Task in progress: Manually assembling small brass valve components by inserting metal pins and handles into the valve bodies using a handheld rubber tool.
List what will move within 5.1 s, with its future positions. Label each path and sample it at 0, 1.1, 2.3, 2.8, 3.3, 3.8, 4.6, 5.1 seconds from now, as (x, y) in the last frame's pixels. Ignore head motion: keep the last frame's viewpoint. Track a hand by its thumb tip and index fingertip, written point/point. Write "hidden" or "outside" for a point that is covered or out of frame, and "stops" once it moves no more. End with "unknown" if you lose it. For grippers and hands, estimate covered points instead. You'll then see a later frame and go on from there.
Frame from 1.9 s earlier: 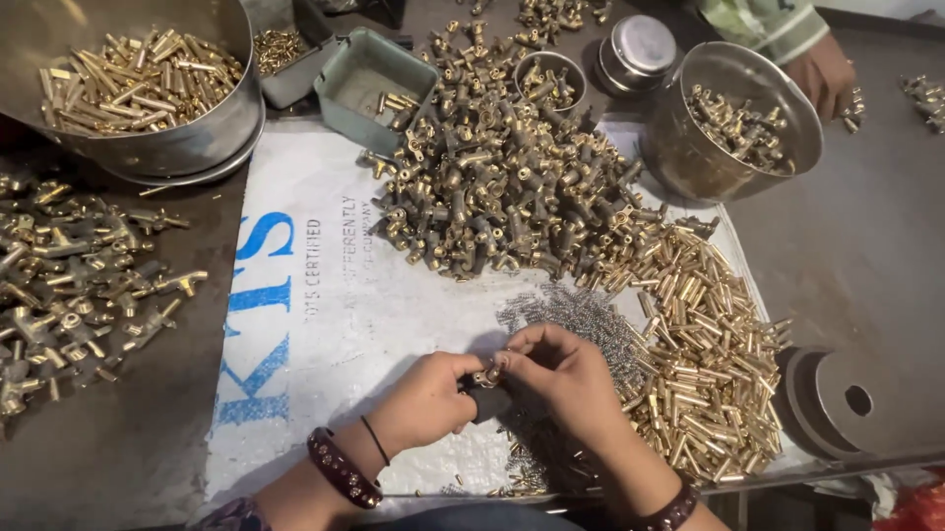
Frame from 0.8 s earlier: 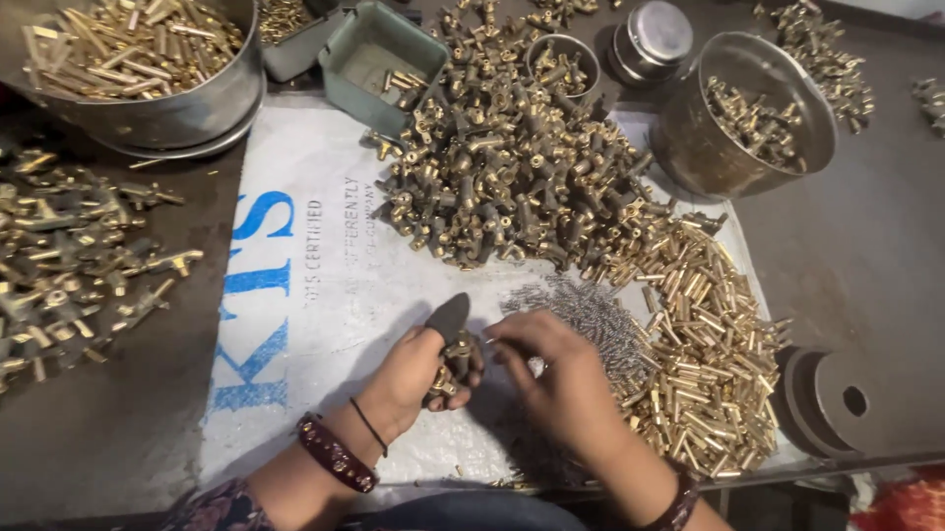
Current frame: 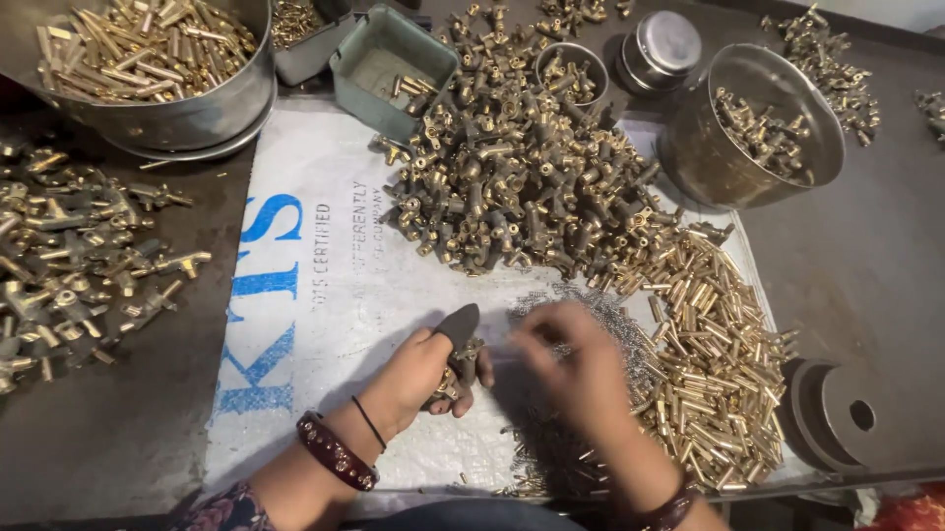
dark rubber tool: (459, 324) (476, 359) (498, 396) (499, 400) (494, 407) (489, 385) (492, 397) (503, 406)
handful of brass valve bodies: (455, 375) (461, 395) (476, 370) (488, 380) (481, 387) (482, 364) (479, 397) (481, 393)
left hand: (466, 318)/(481, 365) (487, 352)/(486, 390) (489, 394)/(498, 375) (500, 400)/(501, 386) (496, 409)/(511, 391) (491, 392)/(522, 375) (501, 394)/(509, 401) (496, 412)/(515, 405)
right hand: (517, 340)/(526, 328) (640, 285)/(662, 256) (546, 379)/(547, 363) (550, 367)/(542, 346) (507, 387)/(513, 374) (625, 295)/(626, 275) (533, 372)/(527, 356) (515, 377)/(522, 366)

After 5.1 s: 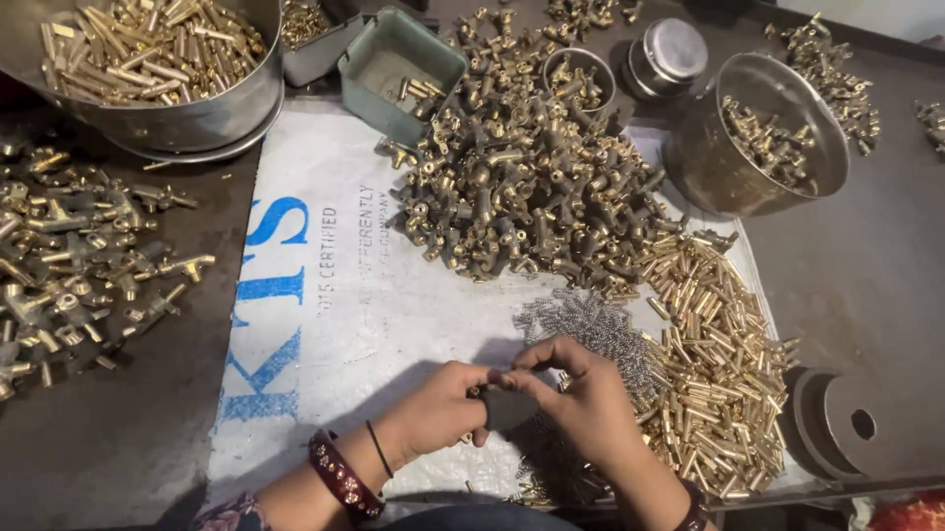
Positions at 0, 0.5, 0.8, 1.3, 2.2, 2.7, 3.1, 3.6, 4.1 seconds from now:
dark rubber tool: (506, 409) (496, 386) (493, 373) (466, 336) (467, 339) (459, 342) (474, 352) (260, 238) (548, 426)
handful of brass valve bodies: (484, 395) (471, 425) (470, 413) (461, 383) (462, 386) (458, 395) (457, 403) hidden hidden
left hand: (500, 415)/(518, 408) (506, 386)/(520, 408) (504, 373)/(516, 399) (478, 330)/(492, 365) (478, 328)/(492, 376) (463, 338)/(486, 358) (481, 345)/(495, 369) (254, 271)/(245, 245) (531, 411)/(555, 379)
right hand: (519, 380)/(526, 369) (515, 401)/(515, 377) (603, 370)/(601, 356) (559, 399)/(559, 380) (564, 388)/(562, 374) (500, 379)/(504, 365) (499, 383)/(505, 371) (541, 417)/(547, 403) (636, 270)/(656, 250)

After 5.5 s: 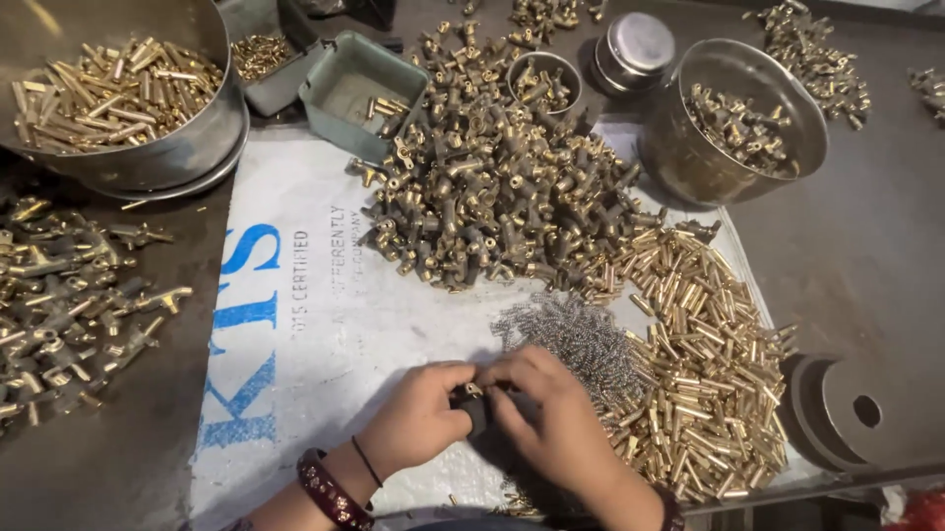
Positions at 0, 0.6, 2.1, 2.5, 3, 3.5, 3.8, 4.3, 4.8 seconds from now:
dark rubber tool: (474, 416) (493, 468) (472, 414) (469, 402) (478, 405) (482, 417) (491, 433) (489, 434) (464, 383)
handful of brass valve bodies: (468, 392) (491, 442) (462, 390) (463, 380) (474, 383) (475, 396) (482, 409) (485, 409) (454, 415)
left hand: (468, 414)/(489, 394) (489, 469)/(518, 456) (476, 411)/(487, 388) (465, 414)/(502, 380) (484, 408)/(500, 394) (484, 419)/(486, 409) (496, 431)/(499, 427) (504, 437)/(513, 436) (474, 381)/(485, 406)
right hand: (501, 394)/(493, 375) (504, 338)/(502, 320) (477, 386)/(487, 374) (576, 324)/(578, 315) (565, 335)/(562, 319) (498, 383)/(492, 386) (502, 395)/(493, 394) (503, 397)/(496, 393) (558, 430)/(545, 404)

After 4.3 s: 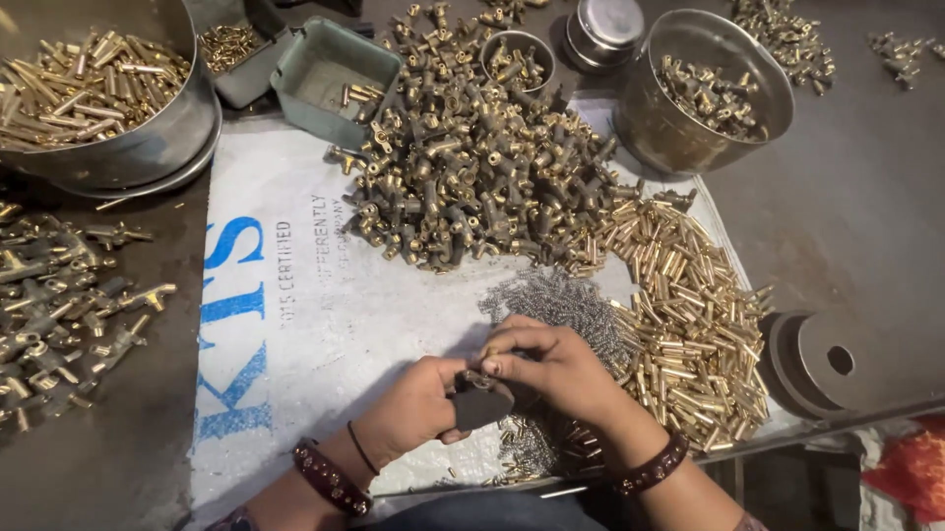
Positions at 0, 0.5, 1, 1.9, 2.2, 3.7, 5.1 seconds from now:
dark rubber tool: (481, 406) (454, 358) (431, 338) (455, 356) (461, 373) (470, 381) (464, 369)
handful of brass valve bodies: (475, 382) (446, 390) (443, 376) (440, 392) (448, 400) (461, 360) (452, 353)
left hand: (496, 407)/(504, 407) (463, 356)/(476, 380) (440, 325)/(463, 370) (453, 347)/(468, 379) (466, 367)/(491, 356) (463, 386)/(482, 360) (469, 364)/(486, 349)
right hand: (492, 369)/(486, 366) (548, 398)/(535, 375) (514, 381)/(510, 367) (556, 272)/(564, 260) (568, 278)/(567, 266) (492, 352)/(488, 328) (591, 258)/(599, 234)

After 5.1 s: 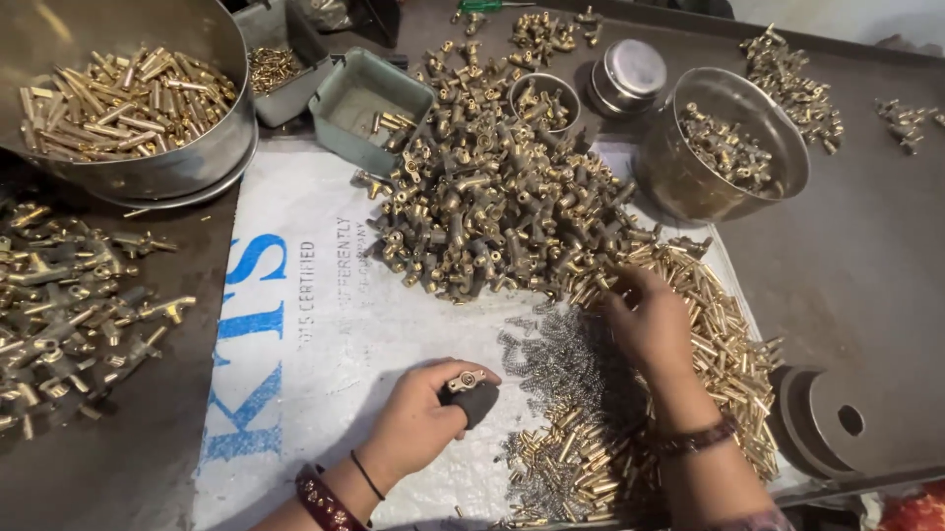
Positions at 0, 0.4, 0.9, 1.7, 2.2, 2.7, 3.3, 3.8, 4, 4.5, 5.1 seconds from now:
dark rubber tool: (475, 401) (486, 423) (476, 405) (449, 367) (443, 362) (445, 365) (458, 375) (465, 389) (472, 396) (472, 404) (489, 411)
handful of brass valve bodies: (464, 383) (480, 398) (460, 435) (451, 409) (449, 408) (452, 416) (455, 424) (456, 426) (455, 430) (450, 382) (471, 392)
left hand: (481, 396)/(498, 382) (474, 421)/(495, 395) (482, 407)/(488, 424) (459, 356)/(476, 403) (447, 353)/(468, 402) (449, 366)/(476, 387) (453, 386)/(471, 388) (469, 385)/(488, 413) (471, 400)/(489, 412) (486, 392)/(477, 350) (490, 405)/(486, 387)
right hand: (605, 297)/(613, 273) (509, 383)/(501, 368) (507, 415)/(506, 381) (528, 447)/(533, 419) (490, 396)/(483, 382) (479, 404)/(479, 388) (483, 412)/(486, 398) (563, 281)/(578, 265) (576, 276)/(591, 268) (535, 325)/(534, 309) (534, 348)/(535, 316)

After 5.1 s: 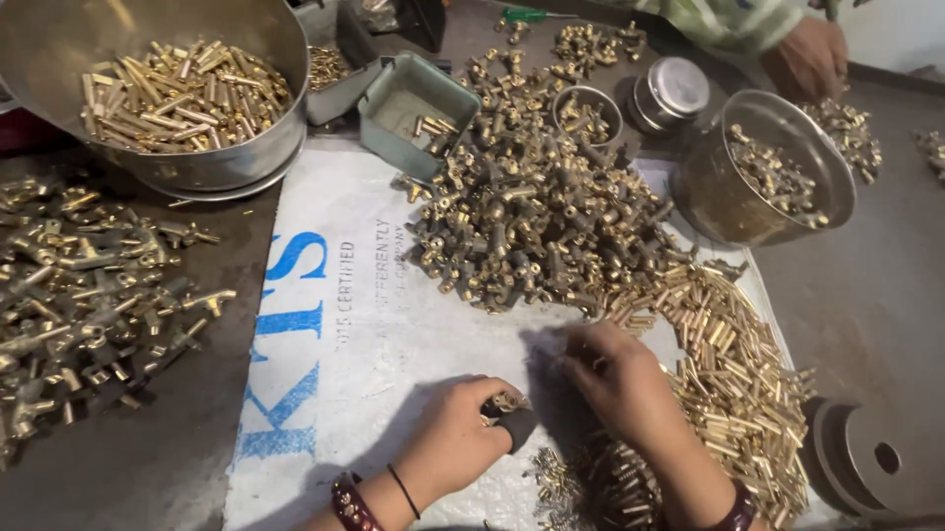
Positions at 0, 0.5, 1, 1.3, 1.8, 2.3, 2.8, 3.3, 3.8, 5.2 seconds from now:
dark rubber tool: (515, 428) (501, 425) (498, 417) (498, 451) (496, 417) (543, 493) (515, 493) (555, 478) (488, 322) (482, 396)
handful of brass valve bodies: (498, 407) (488, 404) (478, 402) (483, 430) (482, 399) (524, 466) (488, 530) (526, 504) (484, 362) (469, 450)
left hand: (517, 422)/(513, 403) (514, 421)/(524, 411) (510, 410)/(488, 397) (492, 444)/(511, 410) (508, 413)/(520, 399) (534, 489)/(557, 462) (525, 489)/(529, 514) (547, 476)/(545, 503) (493, 323)/(511, 346) (482, 403)/(504, 424)
right hand: (563, 367)/(565, 334) (541, 406)/(533, 390) (554, 386)/(555, 365) (512, 431)/(523, 412) (636, 336)/(639, 312) (561, 449)/(561, 434) (532, 504)/(548, 487) (575, 469)/(546, 456) (661, 327)/(641, 310) (515, 435)/(518, 418)

